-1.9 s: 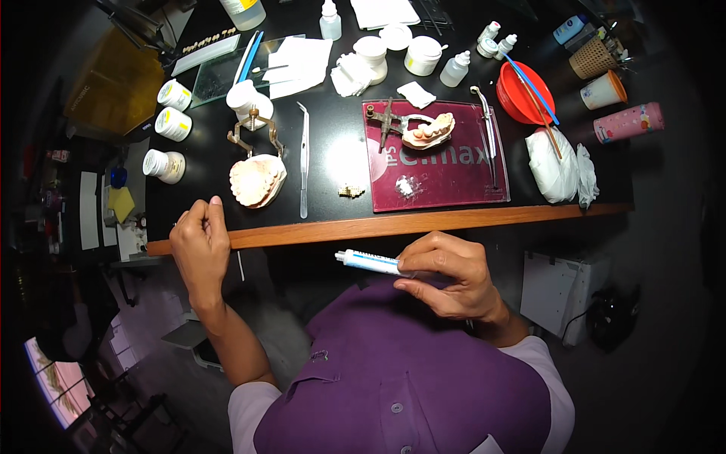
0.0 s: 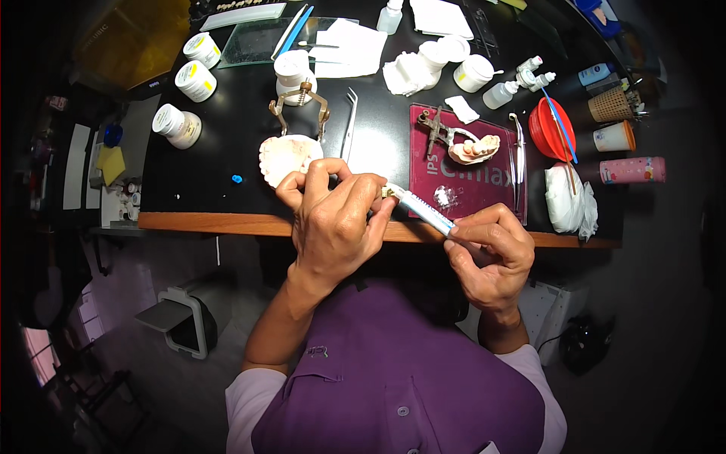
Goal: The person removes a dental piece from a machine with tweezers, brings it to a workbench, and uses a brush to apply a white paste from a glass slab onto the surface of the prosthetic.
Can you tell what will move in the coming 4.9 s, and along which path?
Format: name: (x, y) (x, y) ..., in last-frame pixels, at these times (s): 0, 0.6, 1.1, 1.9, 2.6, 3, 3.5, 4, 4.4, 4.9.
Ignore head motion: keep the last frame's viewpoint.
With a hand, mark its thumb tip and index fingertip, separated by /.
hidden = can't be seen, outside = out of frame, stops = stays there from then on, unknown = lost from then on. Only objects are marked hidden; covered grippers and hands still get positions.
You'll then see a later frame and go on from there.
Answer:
blue and white syringe: (429, 213) (431, 215) (431, 216) (431, 216) (469, 216) (534, 191) (540, 197) (548, 204) stops
small white firing tray with peg: (386, 193) (386, 194) (385, 192) (386, 193) (384, 193) (385, 194) (387, 194) (401, 209) (406, 218) (406, 224)
dark metal locking tweezers: (518, 161) (518, 161) (518, 161) (518, 161) (518, 161) (518, 161) (522, 145) (523, 206) (439, 214) (430, 223)
small white dental crown: (512, 116) (512, 116) (512, 116) (512, 116) (512, 116) (512, 116) (512, 116) (526, 173) (422, 187) (405, 203)
left hand: (385, 198)/(381, 188) (385, 195)/(378, 194) (385, 195)/(374, 201) (385, 197)/(377, 196) (383, 197)/(377, 186) (382, 195)/(373, 190) (377, 198)/(381, 179) (392, 212)/(394, 175) (408, 228)/(401, 198) (412, 236)/(398, 210)
right hand: (454, 236)/(454, 229) (455, 237)/(457, 232) (455, 236)/(457, 232) (455, 238)/(456, 233) (492, 239)/(499, 233) (540, 208)/(550, 203) (517, 156)/(524, 160) (509, 217)/(509, 213) (437, 231)/(439, 223) (429, 233)/(435, 227)

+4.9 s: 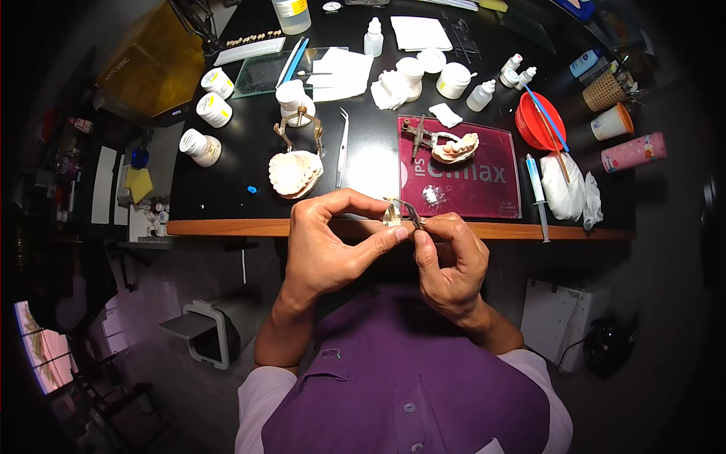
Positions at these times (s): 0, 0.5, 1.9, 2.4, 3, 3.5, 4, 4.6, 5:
small white firing tray with peg: (392, 219) (390, 218) (391, 216) (393, 221) (396, 221) (396, 222) (388, 209) (396, 186) (402, 187)
dark metal locking tweezers: (414, 217) (411, 221) (409, 218) (410, 222) (412, 221) (414, 224) (446, 215) (494, 172) (504, 188)
small white dental crown: (390, 201) (387, 202) (384, 205) (387, 208) (391, 209) (390, 210) (380, 201) (383, 177) (388, 178)
left hand: (400, 229)/(387, 208) (398, 228)/(385, 213) (396, 225)/(377, 205) (399, 229)/(381, 206) (398, 227)/(382, 210) (401, 230)/(384, 206) (392, 219)/(378, 195) (399, 200)/(392, 165) (404, 201)/(397, 166)
right hand: (417, 228)/(422, 222) (415, 232)/(420, 225) (404, 225)/(409, 225) (408, 230)/(408, 225) (408, 227)/(407, 225) (412, 229)/(410, 228) (448, 223)/(447, 221) (500, 178)/(503, 175) (557, 154)/(560, 145)

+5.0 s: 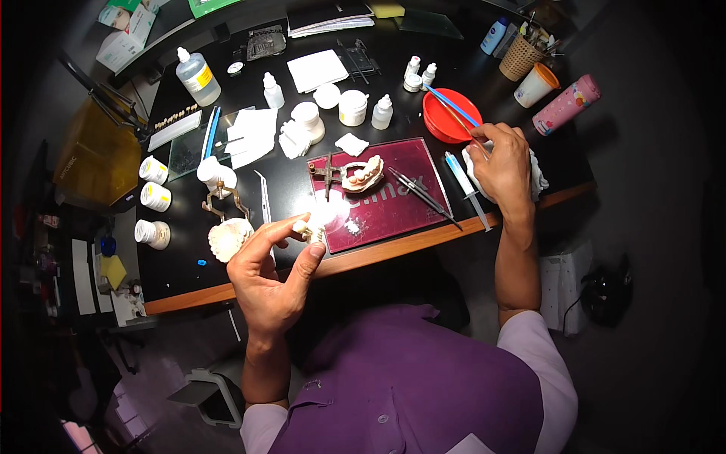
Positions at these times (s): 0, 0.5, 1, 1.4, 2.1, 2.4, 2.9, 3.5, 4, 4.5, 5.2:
small white firing tray with peg: (313, 232) (316, 225) (324, 215) (328, 207) (323, 208) (322, 218) (321, 235) (310, 236) (304, 241) (305, 240) (309, 252)
small white dental crown: (299, 227) (303, 223) (311, 204) (310, 195) (303, 196) (303, 204) (296, 223) (283, 227) (276, 236) (278, 233) (288, 261)
brush with orange-brown wooden handle: (470, 132) (490, 141) (529, 184) (518, 195) (391, 285) (424, 238) (391, 278) (390, 308) (392, 311) (402, 307) (433, 246)
left hand: (319, 244)/(303, 214) (322, 241)/(307, 213) (328, 227)/(318, 206) (322, 218)/(325, 196) (313, 217)/(320, 199) (306, 228)/(319, 208) (302, 252)/(310, 219) (296, 252)/(313, 213) (291, 262)/(302, 216) (292, 263)/(304, 217) (314, 266)/(302, 235)
right hand: (476, 140)/(476, 130) (508, 146)/(507, 139) (556, 199)/(557, 195) (579, 200)/(562, 189) (389, 287)/(381, 274) (424, 243)/(398, 212) (358, 271)/(370, 256) (347, 294)/(354, 289) (352, 294)/(358, 291) (356, 291)/(365, 284) (413, 228)/(416, 221)

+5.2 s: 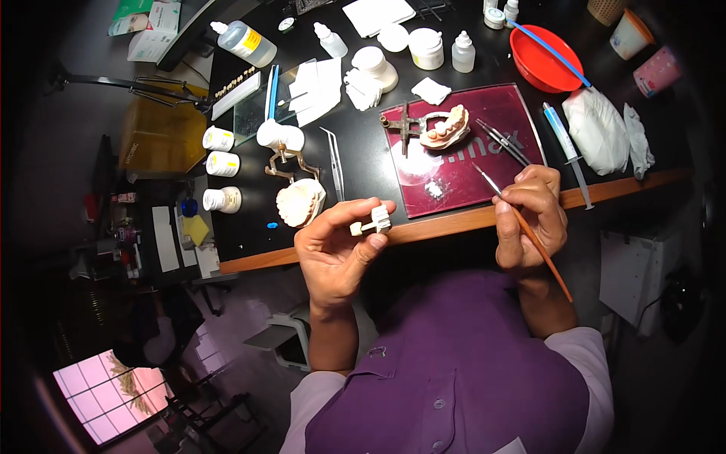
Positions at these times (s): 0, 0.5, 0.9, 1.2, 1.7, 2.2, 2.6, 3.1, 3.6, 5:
small white firing tray with peg: (380, 219) (379, 216) (382, 218) (384, 216) (388, 210) (374, 213) (366, 206) (382, 79) (375, 54) (371, 63)
small white dental crown: (355, 229) (354, 225) (357, 225) (359, 227) (368, 224) (344, 214) (336, 206) (341, 68) hidden hidden
brush with orange-brown wooden handle: (524, 225) (521, 225) (522, 226) (522, 225) (521, 225) (521, 226) (520, 224) (520, 104) (497, 85) (487, 93)
left hand: (385, 235)/(371, 200) (385, 233)/(373, 197) (388, 235)/(376, 197) (389, 234)/(376, 196) (395, 230)/(380, 193) (363, 242)/(368, 192) (349, 237)/(362, 182) (350, 110)/(377, 62) (328, 79)/(377, 31) (329, 77)/(375, 42)
right hand: (504, 196)/(507, 189) (500, 198)/(504, 191) (500, 199)/(503, 193) (499, 199)/(503, 192) (498, 197)/(501, 190) (497, 199)/(501, 193) (498, 196)/(501, 189) (430, 79)/(442, 29) (398, 56)/(419, 14) (396, 62)/(422, 29)

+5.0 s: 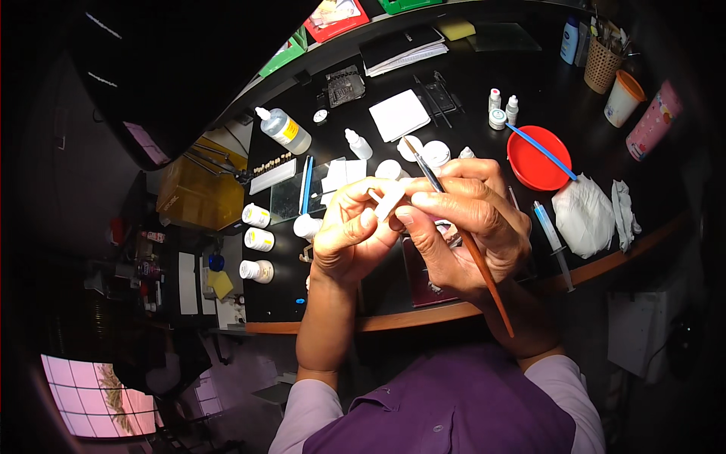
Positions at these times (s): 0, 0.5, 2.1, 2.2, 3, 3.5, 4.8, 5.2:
small white firing tray with peg: (389, 202) (387, 209) (383, 182) (382, 180) (380, 163) (383, 164) (370, 180) (370, 176)
brush with orange-brown wooden handle: (465, 236) (462, 242) (499, 311) (493, 315) (487, 316) (487, 315) (583, 287) (507, 317)
left hand: (359, 214)/(393, 181) (348, 232)/(390, 191) (348, 205)/(376, 177) (349, 204)/(376, 176) (323, 193)/(357, 151) (329, 192)/(358, 153) (344, 196)/(366, 173) (346, 198)/(365, 168)
right hand: (406, 208)/(422, 194) (400, 216)/(420, 210) (478, 290)/(473, 278) (468, 297)/(463, 292) (469, 300)/(461, 292) (468, 298)/(462, 292) (558, 261)/(559, 255) (497, 304)/(496, 298)

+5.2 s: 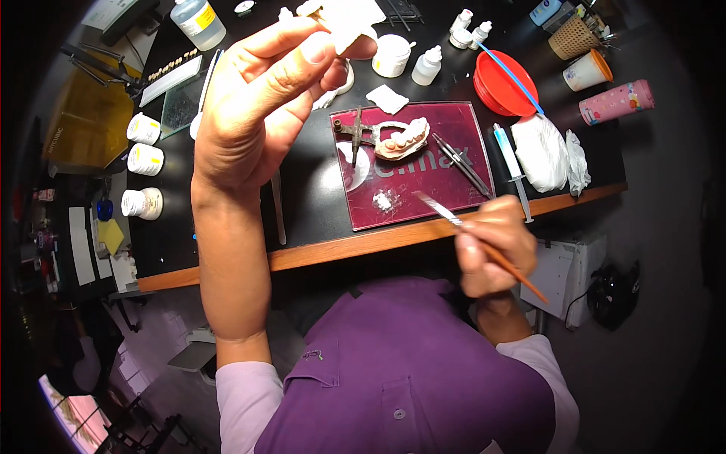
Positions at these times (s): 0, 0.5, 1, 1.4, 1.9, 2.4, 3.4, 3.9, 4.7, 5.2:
small white firing tray with peg: (346, 25) (355, 54) (332, 72) (335, 75) (360, 58) (366, 57) (382, 60) (384, 57) (388, 65) (392, 59)
small white dental crown: (309, 8) (299, 30) (290, 54) (293, 57) (311, 36) (315, 31) (330, 33) (332, 32) (340, 40) hidden
brush with orange-brown wooden handle: (482, 244) (572, 207) (535, 219) (493, 234) (463, 230) (464, 229) (464, 232) (463, 229) (468, 230) (472, 230)
left hand: (300, 49)/(336, 18) (316, 79)/(351, 44) (291, 106)/(333, 49) (294, 112)/(335, 52) (309, 87)/(364, 35) (278, 89)/(333, 25) (296, 86)/(336, 28) (290, 79)/(327, 24) (348, 98)/(385, 38) (352, 90)/(388, 38)
right hand: (466, 229)/(470, 221) (565, 184)/(567, 179) (523, 188)/(526, 175) (467, 195)/(470, 192) (422, 215)/(425, 209) stops

